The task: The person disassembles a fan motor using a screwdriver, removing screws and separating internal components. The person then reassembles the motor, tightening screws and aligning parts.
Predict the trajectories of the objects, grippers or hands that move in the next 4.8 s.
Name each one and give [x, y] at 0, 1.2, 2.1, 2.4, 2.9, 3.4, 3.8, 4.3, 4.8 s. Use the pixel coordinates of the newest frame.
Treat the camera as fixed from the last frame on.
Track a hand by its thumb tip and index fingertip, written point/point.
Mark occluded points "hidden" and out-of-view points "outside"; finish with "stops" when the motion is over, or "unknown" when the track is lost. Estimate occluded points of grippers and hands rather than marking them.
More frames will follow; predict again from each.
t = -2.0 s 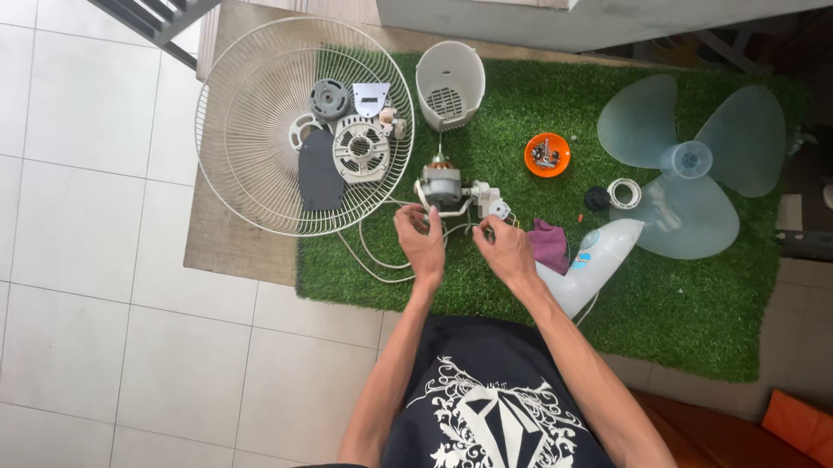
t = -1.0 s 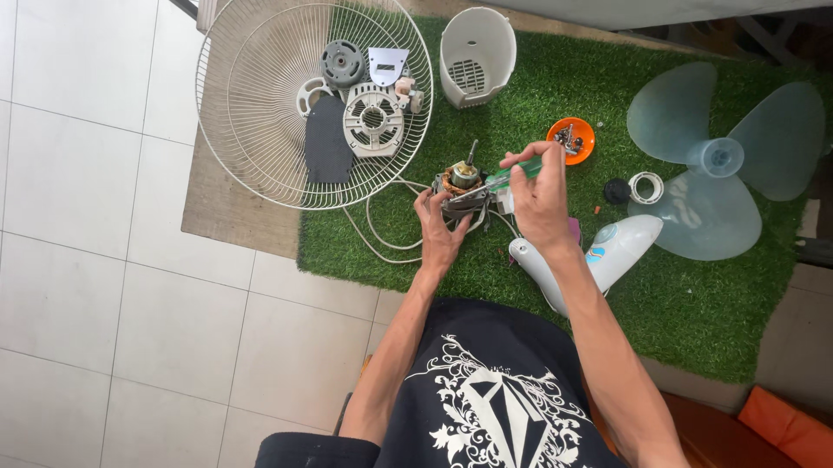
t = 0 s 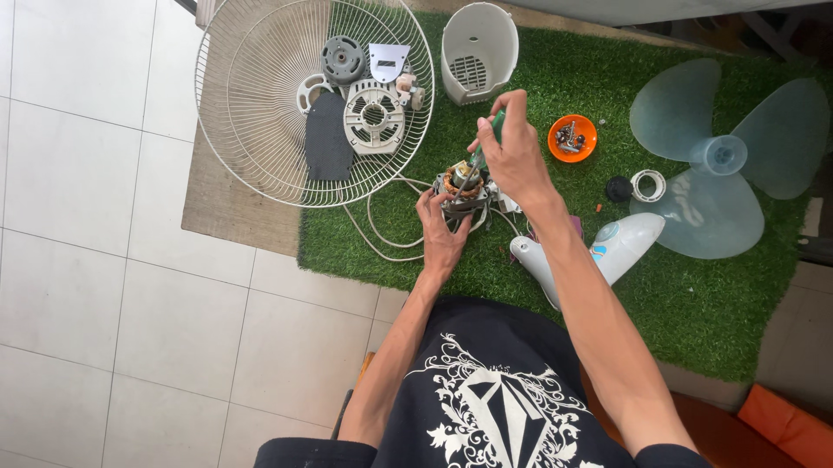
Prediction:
fan motor with copper coils: [463, 190] [463, 215] [467, 212] stops
green-handled screwdriver: [480, 153] [484, 234] [517, 251] [517, 250] [516, 261] stops
left hand: [470, 215]/[449, 194] [455, 227]/[446, 236] [456, 214]/[443, 227] [457, 215]/[445, 229] [457, 216]/[445, 229] [457, 214]/[446, 229] stops
right hand: [482, 117]/[498, 111] [483, 220]/[491, 217] [529, 255]/[557, 248] [529, 253]/[557, 246] [540, 259]/[548, 259] [534, 268]/[542, 261] [532, 264]/[545, 263] [525, 265]/[538, 257] [521, 263]/[536, 258]

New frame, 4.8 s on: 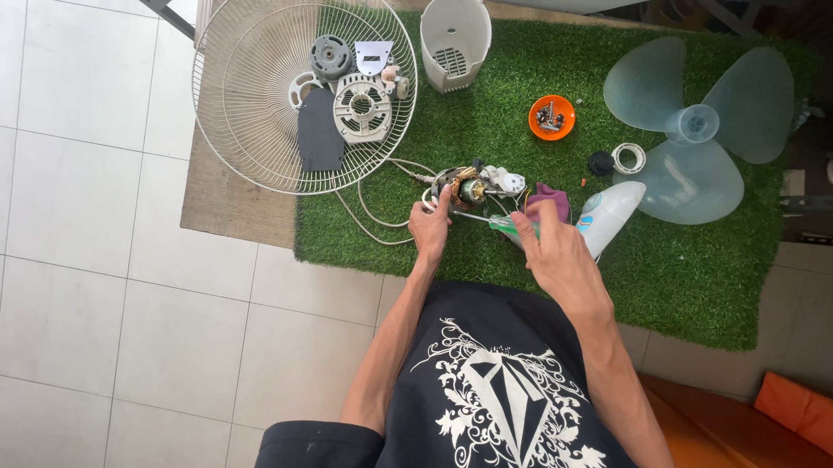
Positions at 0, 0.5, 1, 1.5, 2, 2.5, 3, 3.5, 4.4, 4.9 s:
green-handled screwdriver: [502, 224] [501, 221] [499, 222] [505, 222] [505, 217] [505, 219] [504, 220] [504, 218] [504, 220] [516, 211]
right hand: [512, 224]/[527, 221] [520, 218]/[530, 213] [511, 222]/[522, 210] [521, 221]/[531, 206] [515, 225]/[522, 204] [518, 223]/[531, 196] [515, 229]/[517, 199] [513, 229]/[522, 200] [510, 226]/[524, 192] [500, 209]/[501, 197]

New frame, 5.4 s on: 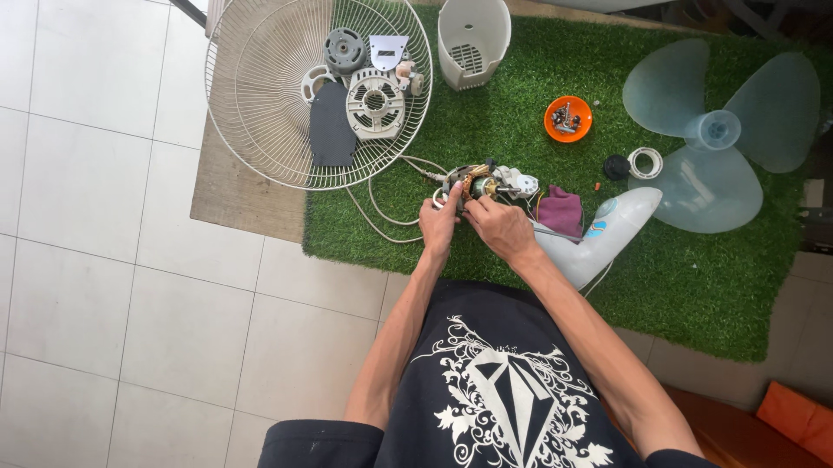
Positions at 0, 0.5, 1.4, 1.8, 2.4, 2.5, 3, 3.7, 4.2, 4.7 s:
fan motor with copper coils: [472, 185] [471, 185] [474, 185] [473, 185] [473, 186] [474, 186] [473, 185] [471, 190] [468, 208] [487, 215]
green-handled screwdriver: [538, 227] [536, 227] [538, 252] [536, 250] [537, 240] [538, 237] [535, 234] [556, 255] [507, 235] [539, 208]
left hand: [458, 186]/[448, 203] [457, 186]/[449, 202] [460, 186]/[448, 202] [459, 186]/[448, 202] [459, 185]/[449, 201] [459, 187]/[449, 203] [458, 186]/[449, 201] [452, 216]/[450, 205] [453, 232]/[445, 221] [464, 208]/[452, 187]
right hand: [466, 216]/[470, 209] [472, 216]/[468, 211] [465, 214]/[480, 214] [471, 217]/[471, 210] [469, 218]/[474, 211] [468, 217]/[474, 212] [468, 215]/[473, 211] [481, 216]/[487, 209] [482, 238]/[488, 234] [510, 206]/[514, 204]

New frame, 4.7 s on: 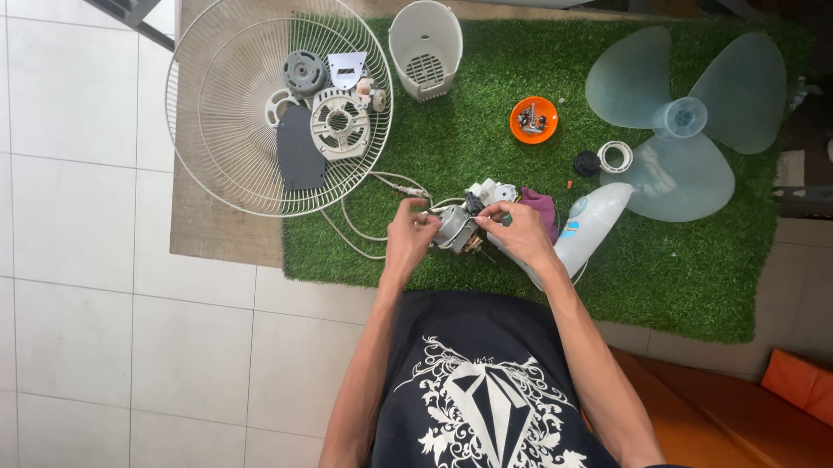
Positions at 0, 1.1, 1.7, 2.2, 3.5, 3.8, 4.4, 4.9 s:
fan motor with copper coils: [458, 230] [462, 251] [460, 246] [455, 258] [460, 240] [461, 241] [469, 244] [463, 251]
green-handled screwdriver: [508, 220] [546, 200] [518, 171] [518, 171] [519, 165] [523, 197] [542, 236] [505, 244]
left hand: [435, 224]/[423, 204] [489, 182]/[481, 163] [467, 238]/[455, 214] [448, 241]/[451, 227] [450, 222]/[454, 214] [457, 227]/[455, 213] [488, 262]/[461, 217] [464, 260]/[458, 233]
right hand: [479, 220]/[483, 217] [571, 153]/[573, 150] [513, 212]/[519, 204] [454, 279]/[471, 254] [538, 192]/[552, 180] [540, 225]/[545, 224] [560, 237]/[566, 235] [512, 238]/[524, 239]

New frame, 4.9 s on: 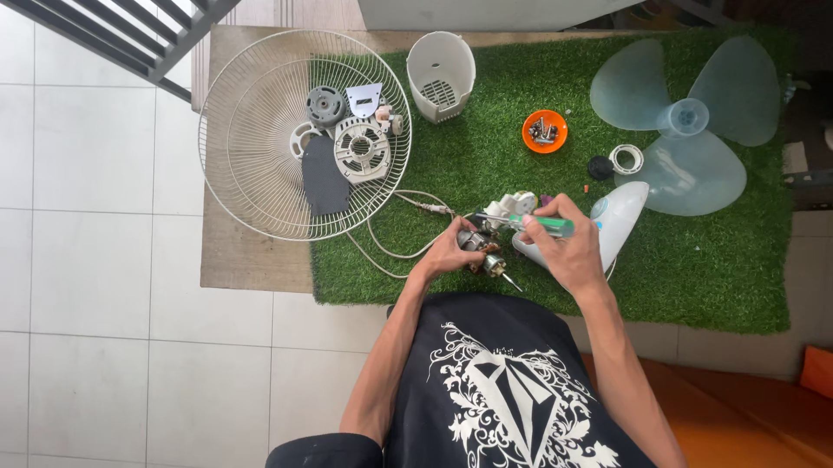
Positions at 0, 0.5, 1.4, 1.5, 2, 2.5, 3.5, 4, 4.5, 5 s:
fan motor with copper coils: [478, 250] [495, 247] [468, 242] [469, 240] [469, 241] [470, 241] [473, 243] [465, 238] stops
green-handled screwdriver: [521, 221] [529, 230] [508, 228] [506, 227] [512, 226] [515, 227] [524, 230] [514, 228] [512, 212] [510, 204]
left hand: [479, 258]/[472, 233] [507, 268]/[482, 225] [466, 249]/[457, 218] [465, 250]/[456, 219] [464, 246]/[459, 216] [465, 244]/[459, 216] [470, 252]/[458, 221] [461, 243]/[456, 212] [465, 236]/[458, 213] [465, 236]/[456, 212]
right hand: [526, 219]/[538, 220] [540, 228]/[550, 232] [512, 225]/[521, 228] [511, 225]/[522, 228] [516, 226]/[527, 231] [527, 224]/[533, 233] [537, 235]/[537, 229] [529, 226]/[546, 232] [536, 196]/[549, 213] [537, 193]/[550, 205]

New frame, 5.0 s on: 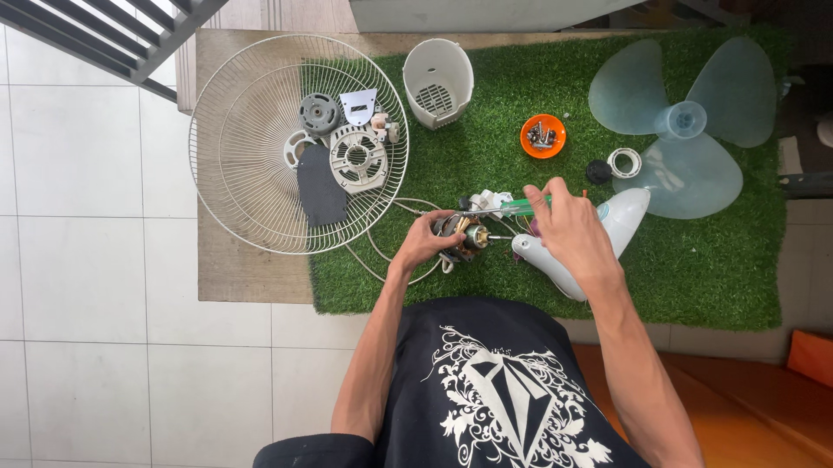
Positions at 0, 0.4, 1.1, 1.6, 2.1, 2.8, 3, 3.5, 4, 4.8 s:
green-handled screwdriver: [508, 209] [510, 210] [517, 211] [508, 224] [506, 225] [509, 226] [501, 225] [500, 228] [494, 232] [497, 219]
right hand: [534, 197]/[547, 208] [524, 202]/[544, 187] [540, 205]/[546, 208] [535, 212]/[546, 221] [517, 219]/[537, 205] [528, 213]/[543, 222] [516, 222]/[527, 220] [516, 220]/[527, 219] [508, 220]/[516, 214] [510, 210]/[524, 208]

